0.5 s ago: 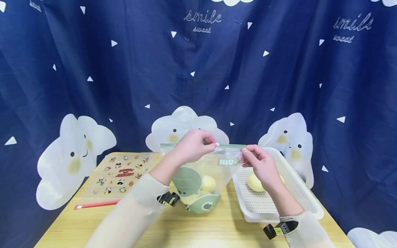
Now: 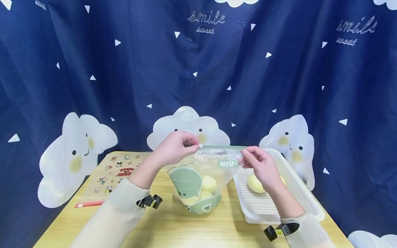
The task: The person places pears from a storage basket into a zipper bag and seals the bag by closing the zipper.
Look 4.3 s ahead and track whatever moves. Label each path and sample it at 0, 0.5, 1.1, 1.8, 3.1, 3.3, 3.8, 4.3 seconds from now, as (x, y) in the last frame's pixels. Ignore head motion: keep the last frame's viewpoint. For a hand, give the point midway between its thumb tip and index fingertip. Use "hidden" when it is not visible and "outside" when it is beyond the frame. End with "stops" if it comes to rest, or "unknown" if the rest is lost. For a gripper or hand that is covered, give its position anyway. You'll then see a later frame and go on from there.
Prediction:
green dinosaur zipper bag with pears: (200, 178) (200, 179) (199, 179) (199, 178) (200, 178) (199, 166) (200, 151) (200, 151)
left hand: (198, 148) (184, 147) (167, 147) (168, 166) (168, 153) (169, 140) (177, 133) (174, 134)
right hand: (241, 153) (241, 154) (241, 154) (239, 157) (234, 158) (233, 148) (231, 139) (232, 141)

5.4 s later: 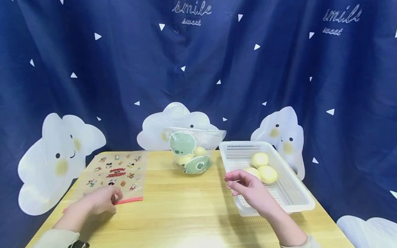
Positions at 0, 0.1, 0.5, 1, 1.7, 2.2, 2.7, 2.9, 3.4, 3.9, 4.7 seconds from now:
Mickey bag with red zipper: (114, 176) (115, 176) (114, 177) (115, 183) (164, 207) (180, 202) (186, 193) stops
right hand: (226, 182) (226, 182) (225, 183) (224, 183) (209, 180) (198, 183) (222, 170) (217, 167) (217, 162) (214, 163) (233, 147)

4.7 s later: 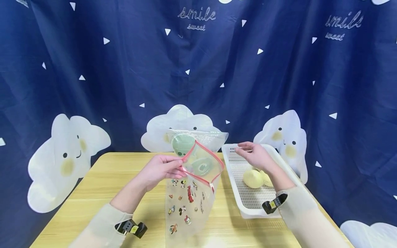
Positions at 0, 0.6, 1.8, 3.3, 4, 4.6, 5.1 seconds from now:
yellow pear: (253, 179) (252, 179) (247, 160) (213, 147) (202, 165) (173, 201) (172, 203)
left hand: (183, 164) (182, 165) (181, 164) (183, 163) (185, 160) (182, 155) (177, 158)
right hand: (236, 149) (247, 174) (246, 159) (213, 142) (197, 163) (222, 147) (244, 149)

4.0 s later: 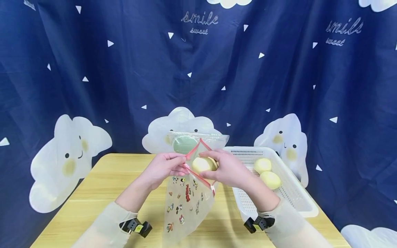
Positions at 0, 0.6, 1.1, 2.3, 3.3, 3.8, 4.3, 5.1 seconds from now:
yellow pear: (204, 167) (175, 202) stops
yellow pear: (270, 180) (270, 180) (270, 180) (268, 181) (259, 168) (251, 151) (238, 147) (204, 158)
left hand: (187, 161) (183, 157) (179, 159) (177, 160) stops
right hand: (199, 165) (224, 149) (245, 151) (264, 180) (256, 165) (250, 148) (240, 144) (203, 155)

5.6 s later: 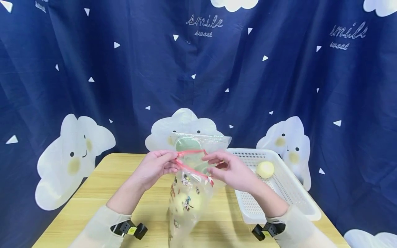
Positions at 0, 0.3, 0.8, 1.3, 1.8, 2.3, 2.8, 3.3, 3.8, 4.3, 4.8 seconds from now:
yellow pear: (191, 205) (187, 225) (181, 227) stops
yellow pear: (265, 169) (265, 169) (265, 169) (265, 169) (262, 170) (260, 168) (258, 163) (255, 158) (248, 148) (229, 147) (213, 156)
right hand: (205, 165) (221, 155) (242, 149) (250, 152) (260, 162) (260, 169) unknown

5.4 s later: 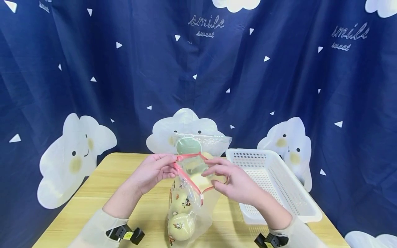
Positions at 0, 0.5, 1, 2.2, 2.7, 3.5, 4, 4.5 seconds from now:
Mickey bag with red zipper: (190, 200) (187, 202) (187, 202) (202, 191) (204, 192) (201, 178) (201, 174) (201, 181)
yellow pear: (181, 203) (178, 202) (178, 202) (190, 197) (191, 197) (184, 192) stops
yellow pear: (181, 227) (178, 230) (178, 230) (211, 211) (211, 212) (213, 194) (215, 192) (215, 196)
yellow pear: (201, 183) (198, 212) (198, 211) (206, 189) (206, 189) (200, 182) (200, 180) (200, 185)
left hand: (178, 161) (178, 163) (180, 162) (179, 159) (185, 160) (173, 156) (168, 148) (167, 154)
right hand: (207, 180) (214, 183) (205, 202) (224, 172) (226, 174) (233, 162) (234, 154) (234, 158)

